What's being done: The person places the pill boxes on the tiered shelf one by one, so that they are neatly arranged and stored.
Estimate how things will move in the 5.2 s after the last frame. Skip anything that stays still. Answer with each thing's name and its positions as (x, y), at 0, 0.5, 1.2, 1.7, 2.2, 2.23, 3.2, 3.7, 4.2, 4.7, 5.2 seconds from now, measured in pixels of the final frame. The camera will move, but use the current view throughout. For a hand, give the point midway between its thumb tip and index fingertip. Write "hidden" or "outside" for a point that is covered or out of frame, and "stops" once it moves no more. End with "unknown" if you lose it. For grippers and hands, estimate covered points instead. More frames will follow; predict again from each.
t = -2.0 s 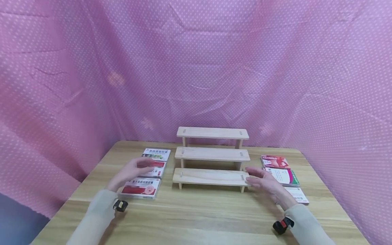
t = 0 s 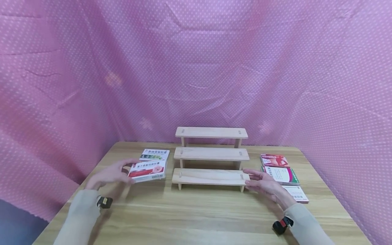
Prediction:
red and white pill box: (147, 171) (160, 153) (182, 135) (197, 133) (208, 130) (209, 130) (225, 129) stops
left hand: (135, 171) (146, 157) (167, 137) (182, 135) (193, 131) (194, 131) (211, 128) (214, 128) (213, 128) (212, 126) (202, 126)

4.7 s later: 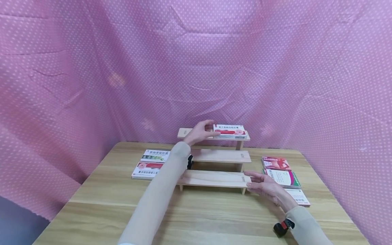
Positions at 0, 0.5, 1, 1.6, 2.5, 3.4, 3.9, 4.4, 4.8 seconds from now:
red and white pill box: (147, 171) (147, 171) (147, 171) (147, 171) (147, 171) (151, 166) (151, 164) (153, 150) (160, 139)
left hand: (214, 127) (204, 128) (191, 136) (172, 147) (149, 162) (143, 170) (141, 166) (143, 156) (149, 145)

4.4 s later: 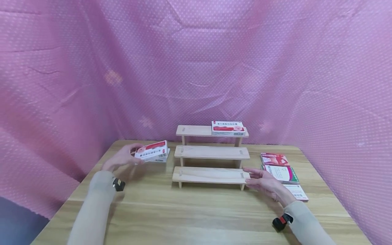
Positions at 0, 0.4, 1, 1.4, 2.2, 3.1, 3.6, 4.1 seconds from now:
red and white pill box: (151, 150) (158, 139) (168, 130) (175, 127) (191, 124) (194, 127) stops
left hand: (141, 155) (147, 144) (157, 134) (165, 131) (179, 126) (183, 126) (183, 126) (178, 130)

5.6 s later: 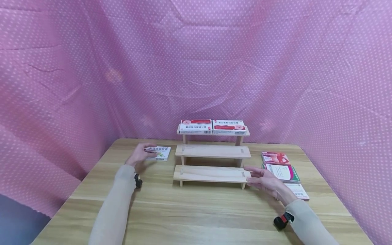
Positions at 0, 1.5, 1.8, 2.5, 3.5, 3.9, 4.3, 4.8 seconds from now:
white pill box with green pictures: (157, 153) (157, 156) (156, 153) (157, 144) (180, 151) (190, 150) (194, 150) (195, 149)
left hand: (154, 151) (150, 160) (149, 156) (147, 150) (169, 153) (179, 152) (183, 150) (183, 148)

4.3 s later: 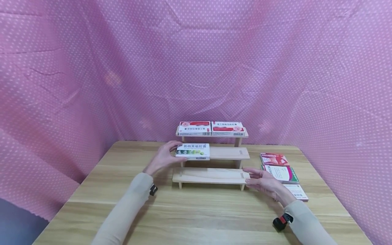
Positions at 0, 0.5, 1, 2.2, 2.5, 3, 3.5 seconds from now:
white pill box with dark red arcs: (294, 193) (294, 193) (294, 193) (294, 193) (294, 193) (294, 193) (286, 194)
left hand: (182, 152) (182, 150) (182, 150) (174, 145) (167, 151) (173, 170) (173, 171)
right hand: (242, 175) (242, 174) (242, 174) (247, 173) (261, 174) (285, 178) (288, 188)

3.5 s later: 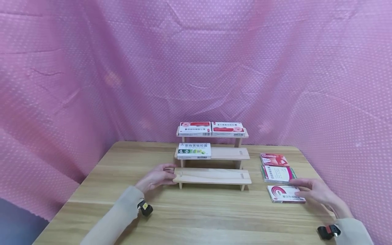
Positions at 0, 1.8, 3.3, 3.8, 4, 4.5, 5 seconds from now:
white pill box with dark red arcs: (286, 194) (260, 168) (229, 151) stops
right hand: (288, 188) (267, 171) (234, 154) (233, 153) (232, 153) (232, 153) (237, 150)

